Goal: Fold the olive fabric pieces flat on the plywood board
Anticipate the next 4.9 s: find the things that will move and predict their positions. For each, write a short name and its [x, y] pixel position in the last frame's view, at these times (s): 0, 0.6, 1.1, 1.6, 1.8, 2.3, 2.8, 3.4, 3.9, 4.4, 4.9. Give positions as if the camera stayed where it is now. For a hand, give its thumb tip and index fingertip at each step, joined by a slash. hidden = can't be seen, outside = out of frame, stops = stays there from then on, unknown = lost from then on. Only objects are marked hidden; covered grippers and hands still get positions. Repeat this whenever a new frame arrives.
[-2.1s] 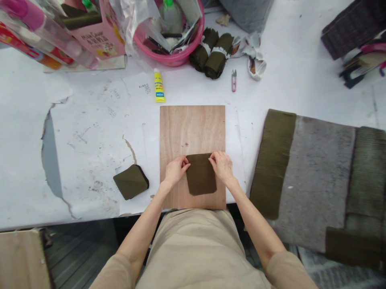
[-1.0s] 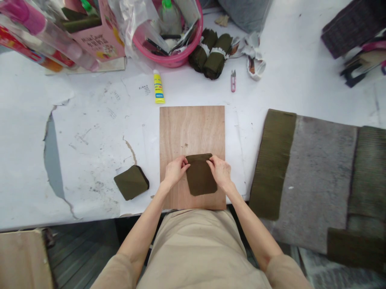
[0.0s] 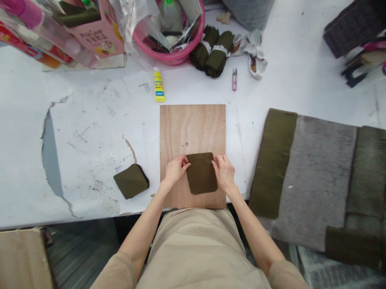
right hand: [215, 161]/[214, 159] [209, 160]/[213, 162] [209, 163]/[213, 167] [209, 163]/[213, 167] [209, 163]/[213, 167] [209, 163]/[214, 167] [211, 162]/[212, 160] [207, 165]/[213, 166] stops

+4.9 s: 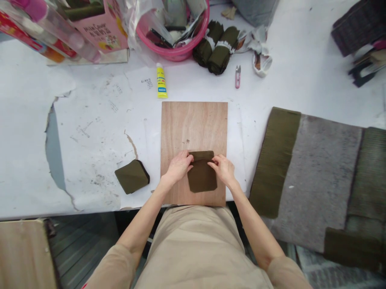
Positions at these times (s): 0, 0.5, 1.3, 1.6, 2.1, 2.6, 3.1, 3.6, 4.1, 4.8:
left hand: [192, 165]/[192, 163] [192, 167]/[190, 164] [191, 168]/[188, 172] [191, 169]/[188, 172] [192, 169]/[187, 170] [190, 168]/[188, 165] [188, 166]/[187, 163] [189, 164]/[188, 159] [189, 166]/[191, 165] [192, 171]/[192, 166]
right hand: [209, 162]/[212, 163] [209, 162]/[213, 165] [209, 164]/[214, 167] [209, 164]/[214, 168] [209, 164]/[214, 166] [213, 173]/[211, 166] [208, 162]/[207, 159] [199, 159]/[199, 157] [202, 164]/[200, 159] [209, 168]/[209, 168]

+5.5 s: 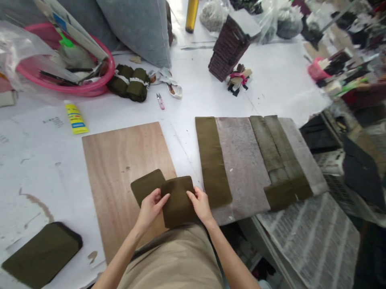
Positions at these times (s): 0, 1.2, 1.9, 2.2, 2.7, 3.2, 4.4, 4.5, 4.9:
olive fabric piece: [179, 201] [216, 204] stops
left hand: [170, 196]/[165, 198] [210, 193]/[205, 199] [210, 192]/[204, 197] stops
right hand: [189, 192]/[189, 196] [228, 191]/[228, 196] [229, 190]/[228, 196] [228, 190]/[228, 196] [227, 191]/[229, 196] [227, 191]/[230, 197] [223, 211]/[217, 206] [224, 211]/[218, 207] [225, 212]/[220, 210]

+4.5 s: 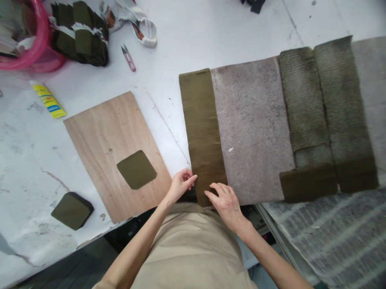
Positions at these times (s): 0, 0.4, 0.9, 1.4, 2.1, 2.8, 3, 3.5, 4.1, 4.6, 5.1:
olive fabric piece: [209, 187] [209, 188] [210, 189] [217, 188] stops
olive fabric piece: [137, 169] [137, 169] [137, 169] [137, 169] [138, 173] [139, 174] [141, 174] [140, 175] [138, 176] [137, 177] [135, 178]
left hand: [197, 176]/[192, 179] [196, 176]/[193, 178] [196, 176]/[198, 169] [151, 178]/[154, 173] [120, 163]/[118, 164] [123, 164]/[121, 165] [122, 164]/[121, 165] [122, 164]/[122, 165] [123, 164]/[122, 165] [123, 164]/[121, 165] [127, 179]/[127, 170]
right hand: [213, 198]/[207, 193] [214, 199]/[209, 196] [218, 192]/[213, 186] [180, 182]/[178, 177] [144, 180]/[137, 177] [145, 184]/[139, 179] [149, 184]/[142, 178] [150, 185]/[145, 177] [143, 163]/[145, 160] [143, 167]/[142, 168] [140, 171]/[145, 164]

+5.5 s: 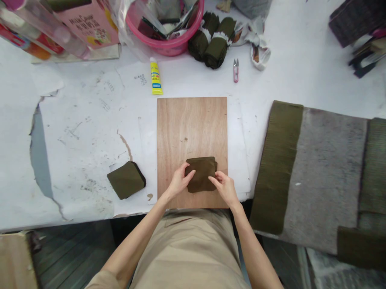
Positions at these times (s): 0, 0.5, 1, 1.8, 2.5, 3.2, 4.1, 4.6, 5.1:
left hand: [195, 170]/[194, 168] [195, 177]/[195, 174] [192, 173]/[188, 179] [192, 172]/[188, 178] [192, 172]/[187, 172] [193, 170]/[196, 160] [193, 173]/[191, 172] [193, 175]/[190, 179] [193, 176]/[189, 182]
right hand: [210, 177]/[212, 178] [213, 178]/[215, 185] [214, 175]/[214, 182] [214, 175]/[215, 180] [215, 171]/[219, 168] [213, 167]/[213, 168] [211, 166]/[212, 167] stops

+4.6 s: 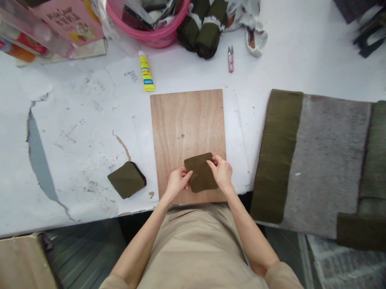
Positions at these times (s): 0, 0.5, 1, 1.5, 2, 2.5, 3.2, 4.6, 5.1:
olive fabric piece: [201, 173] [201, 173] [201, 172] [201, 172] [200, 172] [201, 177] [247, 212] [267, 213] [266, 214]
left hand: [192, 172]/[190, 176] [192, 172]/[188, 179] [192, 172]/[188, 179] [192, 172]/[188, 179] [190, 172]/[185, 173] [191, 171]/[191, 160] [242, 210]/[236, 199] [259, 203]/[250, 202] [259, 202]/[249, 202]
right hand: [209, 161]/[211, 162] [209, 160]/[210, 161] [208, 159]/[210, 161] [209, 159]/[211, 161] [210, 159]/[213, 154] [206, 169]/[207, 168] [265, 211]/[259, 208] [281, 207]/[281, 211] [281, 206]/[285, 209]

